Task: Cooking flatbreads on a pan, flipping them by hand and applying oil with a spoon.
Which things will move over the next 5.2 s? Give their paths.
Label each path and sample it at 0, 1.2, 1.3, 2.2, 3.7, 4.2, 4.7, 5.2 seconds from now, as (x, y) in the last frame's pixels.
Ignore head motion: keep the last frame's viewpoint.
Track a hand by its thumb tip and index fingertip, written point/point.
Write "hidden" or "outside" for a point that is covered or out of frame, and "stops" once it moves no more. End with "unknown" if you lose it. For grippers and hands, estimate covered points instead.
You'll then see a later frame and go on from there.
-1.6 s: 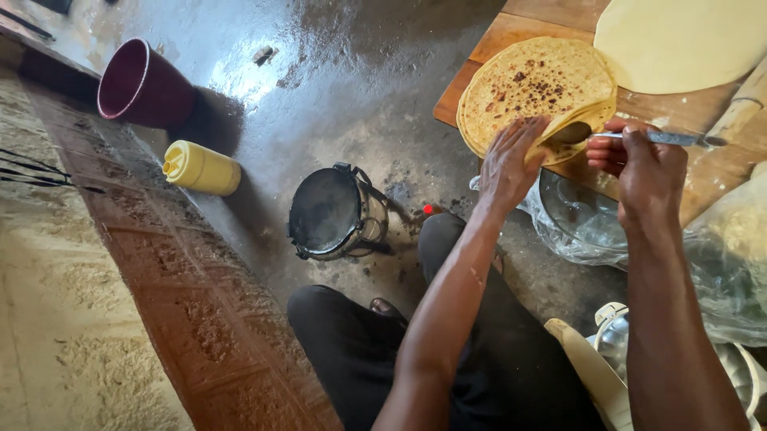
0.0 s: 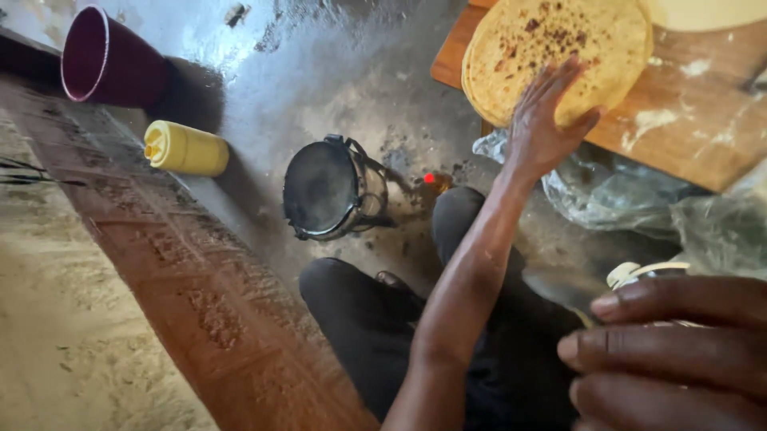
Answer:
raw rolled dough round: (707, 13) outside outside (372, 125) (320, 183) (321, 187) (324, 183) (329, 183)
metal spoon: hidden hidden hidden hidden (305, 136) (314, 142) (321, 147) (314, 149)
left hand: (597, 109)/(581, 62) (617, 41)/(641, 17) (601, 28)/(637, 8) (367, 89)/(394, 80) (340, 163)/(319, 158) (337, 160)/(330, 154) (327, 167)/(320, 153) (337, 167)/(323, 158)
right hand: outside/(557, 390) outside outside (479, 151)/(479, 135) (293, 124)/(314, 140) (305, 130)/(315, 138) (318, 136)/(321, 141) (315, 141)/(317, 143)

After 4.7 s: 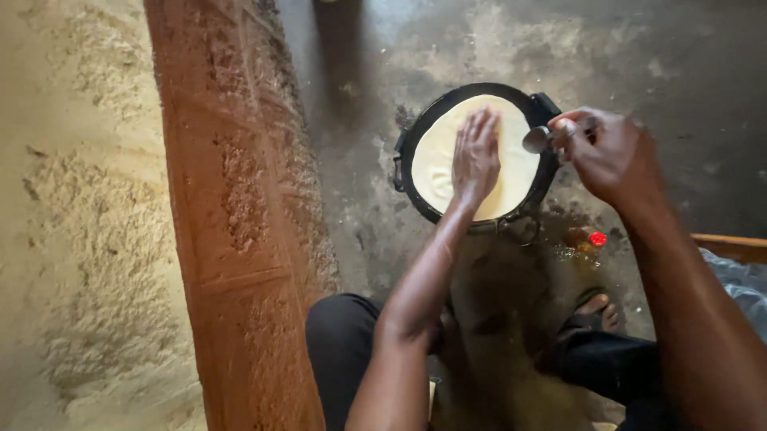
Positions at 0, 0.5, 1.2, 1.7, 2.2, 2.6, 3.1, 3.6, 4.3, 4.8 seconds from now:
metal spoon: (546, 138) (538, 135) (552, 132) (550, 142) (549, 132) (545, 150) (555, 148) (571, 144) hidden hidden
left hand: (493, 140)/(498, 115) (499, 146)/(493, 121) (500, 143)/(482, 113) (498, 141)/(484, 112) (489, 140)/(469, 115) (492, 142)/(465, 114) (514, 160)/(491, 119) (534, 187)/(518, 136) (761, 227)/(756, 183) outside
right hand: (563, 125)/(551, 128) (556, 131)/(545, 127) (564, 128)/(553, 127) (569, 129)/(561, 133) (572, 124)/(557, 131) (569, 135)/(559, 132) (568, 129)/(560, 130) (594, 91)/(584, 117) outside unknown

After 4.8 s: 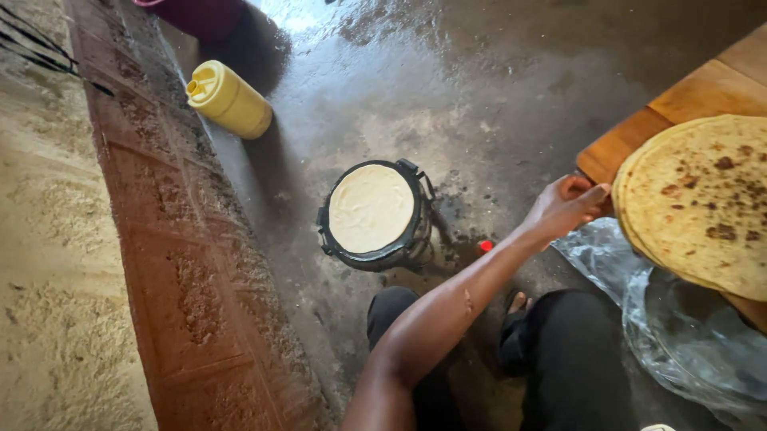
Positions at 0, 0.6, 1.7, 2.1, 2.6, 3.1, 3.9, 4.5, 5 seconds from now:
stack of cooked flatbreads: (701, 204) (712, 210) (503, 178) (381, 199) (379, 202) (379, 203) (372, 207) (368, 207) (379, 210)
metal spoon: hidden hidden hidden hidden hidden hidden (410, 175) (415, 178) (427, 176)
left hand: (609, 189)/(596, 186) (595, 180)/(592, 180) (449, 188)/(442, 176) (349, 208)/(343, 200) (342, 205)/(338, 200) (340, 204)/(330, 190) (403, 200)/(388, 176) (399, 196)/(382, 176) (384, 192)/(380, 184)

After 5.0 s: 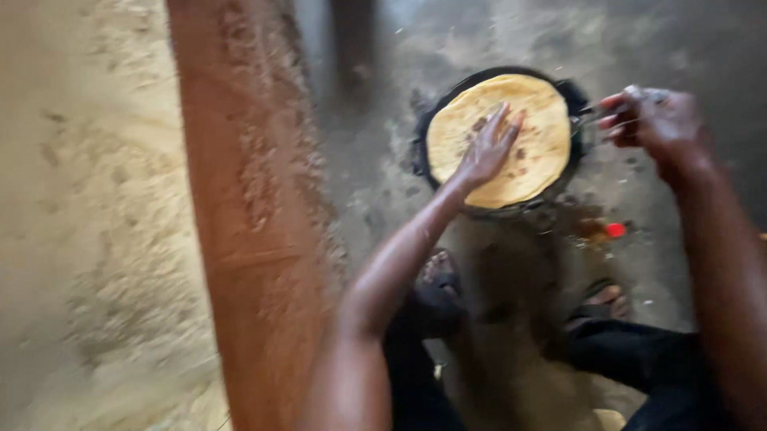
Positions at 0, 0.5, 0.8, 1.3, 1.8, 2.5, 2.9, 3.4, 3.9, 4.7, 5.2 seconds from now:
stack of cooked flatbreads: (499, 140) (470, 138) (466, 140) (470, 138) (467, 137) (470, 145) (475, 143) (494, 136) (488, 137) (487, 124) (485, 130)
metal spoon: (594, 117) (619, 98) hidden hidden hidden (762, 106) (716, 174) (715, 117) (724, 117) (694, 121) (693, 126)
oil bottle with red cap: (600, 230) (600, 230) (600, 230) (604, 230) (605, 201) (595, 142) (577, 161) (622, 93) (632, 77) (601, 89) (599, 93)
left hand: (517, 118)/(509, 102) (476, 119)/(473, 112) (476, 127)/(477, 117) (482, 123)/(475, 109) (480, 125)/(473, 113) (481, 135)/(490, 129) (492, 129)/(496, 123) (531, 149)/(540, 111) (538, 133)/(533, 91) stops
right hand: (628, 87)/(603, 105) (712, 31)/(677, 52) (711, 177)/(689, 186) (579, 244)/(608, 214) (587, 205)/(602, 199) (610, 171)/(644, 131) (569, 186)/(611, 146) (573, 130)/(611, 90) (572, 121)/(613, 86) (556, 135)/(591, 94) (556, 137)/(594, 100)

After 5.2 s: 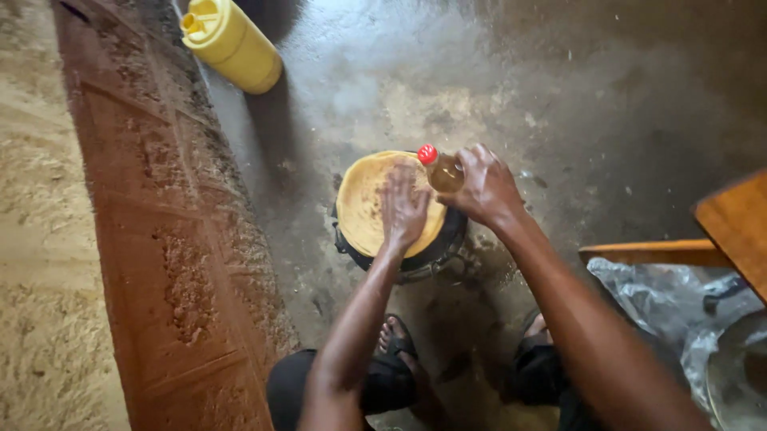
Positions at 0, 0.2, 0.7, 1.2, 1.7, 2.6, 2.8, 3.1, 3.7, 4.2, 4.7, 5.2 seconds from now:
metal spoon: (527, 176) (527, 177) (541, 175) (537, 184) (531, 185) (527, 180) (534, 180) (536, 181) (545, 176) (592, 189) (569, 187) (510, 147)
oil bottle with red cap: (443, 171) (444, 172) (450, 169) (453, 178) (450, 182) (446, 179) (446, 178) (447, 181) (451, 176) (494, 222) (523, 274) (505, 265)
left hand: (434, 193)/(417, 165) (432, 196)/(416, 164) (432, 178)/(404, 160) (426, 186)/(400, 162) (439, 201)/(426, 169) (430, 192)/(413, 166) (438, 202)/(427, 172) (437, 206)/(426, 172) (418, 185)/(391, 166) (489, 191)/(486, 185) (541, 280)/(537, 266) (523, 274)/(500, 246)
right hand: (437, 202)/(457, 169) (438, 205)/(455, 172) (439, 206)/(459, 173) (445, 207)/(465, 175) (443, 212)/(460, 180) (442, 212)/(455, 178) (442, 210)/(455, 174) (446, 212)/(459, 177) (452, 212)/(463, 174) (496, 217)/(496, 200) (486, 177)/(486, 170) (503, 156)/(500, 145)

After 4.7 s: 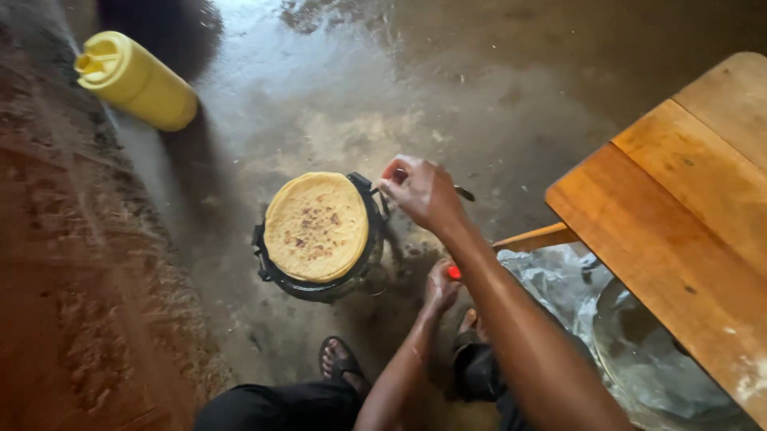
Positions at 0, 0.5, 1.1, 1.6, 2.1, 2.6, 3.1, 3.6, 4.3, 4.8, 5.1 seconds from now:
stack of cooked flatbreads: (316, 226) (316, 226) (316, 226) (322, 224) (321, 227) (317, 227) (319, 220) (319, 230) (321, 225) (316, 222) (333, 227)
metal spoon: (455, 189) (406, 159) (404, 199) (358, 177) (364, 193) (369, 200) (372, 204) (375, 204) (371, 198) (373, 208) (390, 200)
oil bottle with red cap: (451, 278) (435, 272) stops
left hand: (467, 281)/(462, 268) (451, 278)/(428, 255) (333, 215)/(330, 200) (345, 205)/(326, 192) (363, 219)/(345, 190) (369, 233)/(357, 197) (355, 210)/(339, 186) (346, 203)/(324, 184) (356, 218)/(337, 190) (345, 205)/(323, 188) (311, 202)/(306, 198)
right hand: (385, 187)/(386, 181) (400, 168)/(398, 158) (403, 177)/(401, 177) (362, 159)/(366, 174) (363, 161)/(368, 182) (366, 167)/(370, 190) (372, 174)/(372, 192) (380, 175)/(381, 189) (377, 173)/(377, 188) (382, 179)/(381, 197) (399, 170)/(389, 187)

